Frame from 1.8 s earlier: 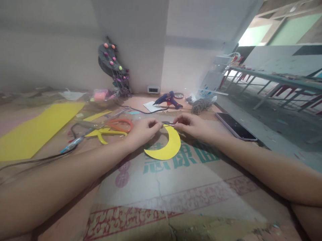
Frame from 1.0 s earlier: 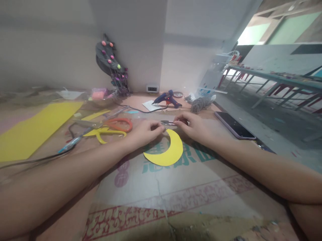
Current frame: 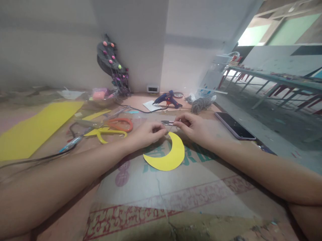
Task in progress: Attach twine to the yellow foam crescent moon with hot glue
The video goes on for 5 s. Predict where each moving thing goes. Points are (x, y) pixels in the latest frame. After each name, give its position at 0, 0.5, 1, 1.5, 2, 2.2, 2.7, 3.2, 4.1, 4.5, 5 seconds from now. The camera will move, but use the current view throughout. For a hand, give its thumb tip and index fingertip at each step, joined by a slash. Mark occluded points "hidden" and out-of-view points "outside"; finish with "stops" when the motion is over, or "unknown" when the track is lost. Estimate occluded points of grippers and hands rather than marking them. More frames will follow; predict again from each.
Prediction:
yellow foam crescent moon: (174, 159) (175, 160) (174, 157) (172, 158) (175, 161) (177, 161) (177, 159) (172, 147) (174, 148) (172, 148) (171, 146)
left hand: (168, 131)/(166, 138) (168, 132)/(166, 139) (168, 130)/(166, 137) (169, 130)/(166, 137) (168, 132)/(167, 139) (168, 132)/(166, 139) (168, 131)/(167, 138) (163, 121)/(164, 123) (164, 125)/(165, 123) (164, 124)/(164, 124) (163, 123)/(164, 120)
right hand: (174, 122)/(176, 123) (173, 123)/(175, 124) (177, 123)/(171, 118) (172, 130)/(165, 125) (170, 129)/(171, 130) (170, 129)/(170, 130) (172, 126)/(167, 123) (173, 125)/(175, 131) stops

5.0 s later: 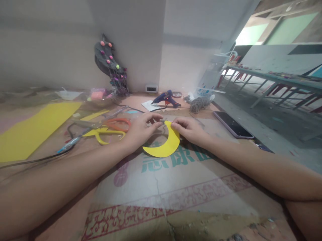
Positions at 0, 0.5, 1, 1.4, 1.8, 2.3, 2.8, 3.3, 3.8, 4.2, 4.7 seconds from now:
yellow foam crescent moon: (170, 146) (170, 146) (169, 151) (170, 150) (170, 152) (170, 152) (170, 152) (170, 152) (170, 152) (170, 150) (169, 149)
left hand: (161, 123)/(163, 120) (162, 122)/(163, 120) (163, 122)/(162, 128) (164, 121)/(161, 128) (163, 121)/(161, 129) (162, 119)/(161, 127) (164, 124)/(160, 130) (165, 125)/(162, 130) (164, 123)/(160, 131) (164, 121)/(161, 128) (164, 122)/(162, 129)

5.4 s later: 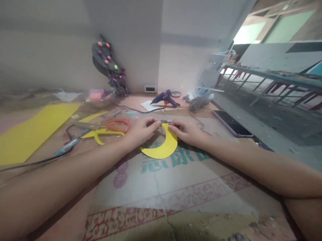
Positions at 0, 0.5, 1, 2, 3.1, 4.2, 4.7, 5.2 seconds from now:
left hand: (162, 121)/(160, 128) (162, 122)/(160, 127) (161, 121)/(160, 127) (163, 122)/(162, 126) (161, 120)/(162, 124) stops

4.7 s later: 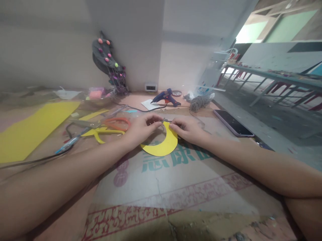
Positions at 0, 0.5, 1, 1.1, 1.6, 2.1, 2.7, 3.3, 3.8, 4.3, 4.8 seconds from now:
left hand: (162, 123)/(163, 121) (164, 123)/(164, 123) (162, 122)/(162, 120) (162, 122)/(163, 119) (163, 122)/(164, 121) (165, 123)/(163, 128) (164, 122)/(161, 130) (161, 119)/(160, 127) (162, 120)/(161, 125) (162, 121)/(161, 124) (161, 121)/(161, 122)

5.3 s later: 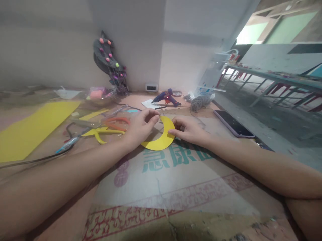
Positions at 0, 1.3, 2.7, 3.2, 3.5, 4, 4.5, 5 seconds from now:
yellow foam crescent moon: (166, 140) (182, 140) (182, 152) (181, 150) (178, 147) (179, 144) (178, 140) (177, 140)
small metal thread snips: hidden (170, 122) (178, 122) (181, 115) (176, 121) stops
short piece of grey twine: hidden (169, 134) (172, 147) (167, 142) (166, 141) stops
left hand: (159, 117)/(159, 116) (168, 125)/(166, 131) (172, 136)/(169, 142) (169, 132)/(165, 140) (168, 129)/(164, 136) (170, 128)/(170, 129) (169, 124)/(168, 128) (168, 125)/(168, 129)
right hand: (168, 131)/(171, 130) (173, 125)/(171, 122) (167, 135)/(172, 132) (183, 119)/(172, 118) (177, 125)/(172, 119) (175, 123)/(174, 119) (180, 122)/(176, 118) (179, 121)/(175, 118)

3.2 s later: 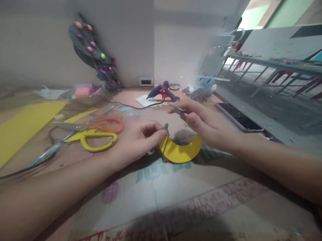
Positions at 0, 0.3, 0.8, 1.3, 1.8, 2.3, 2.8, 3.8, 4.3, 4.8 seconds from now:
yellow foam crescent moon: (181, 153) (177, 149) (179, 146) (177, 140) stops
small metal thread snips: (180, 111) (173, 118) stops
short piece of grey twine: (165, 144) (163, 142) (164, 142) (164, 140) (163, 140) (162, 140) (162, 139) (161, 139) stops
left hand: (166, 132)/(161, 141) (164, 128)/(160, 137) (167, 127)/(168, 128) (165, 123)/(165, 127) (165, 123)/(164, 128) (164, 123)/(164, 127) (162, 125)/(164, 128) (161, 125)/(165, 126) stops
right hand: (181, 117)/(169, 115) (174, 123)/(169, 116) (173, 120)/(172, 115) (178, 119)/(174, 115) (178, 118)/(173, 114) (179, 116)/(172, 114) (179, 118)/(172, 116) stops

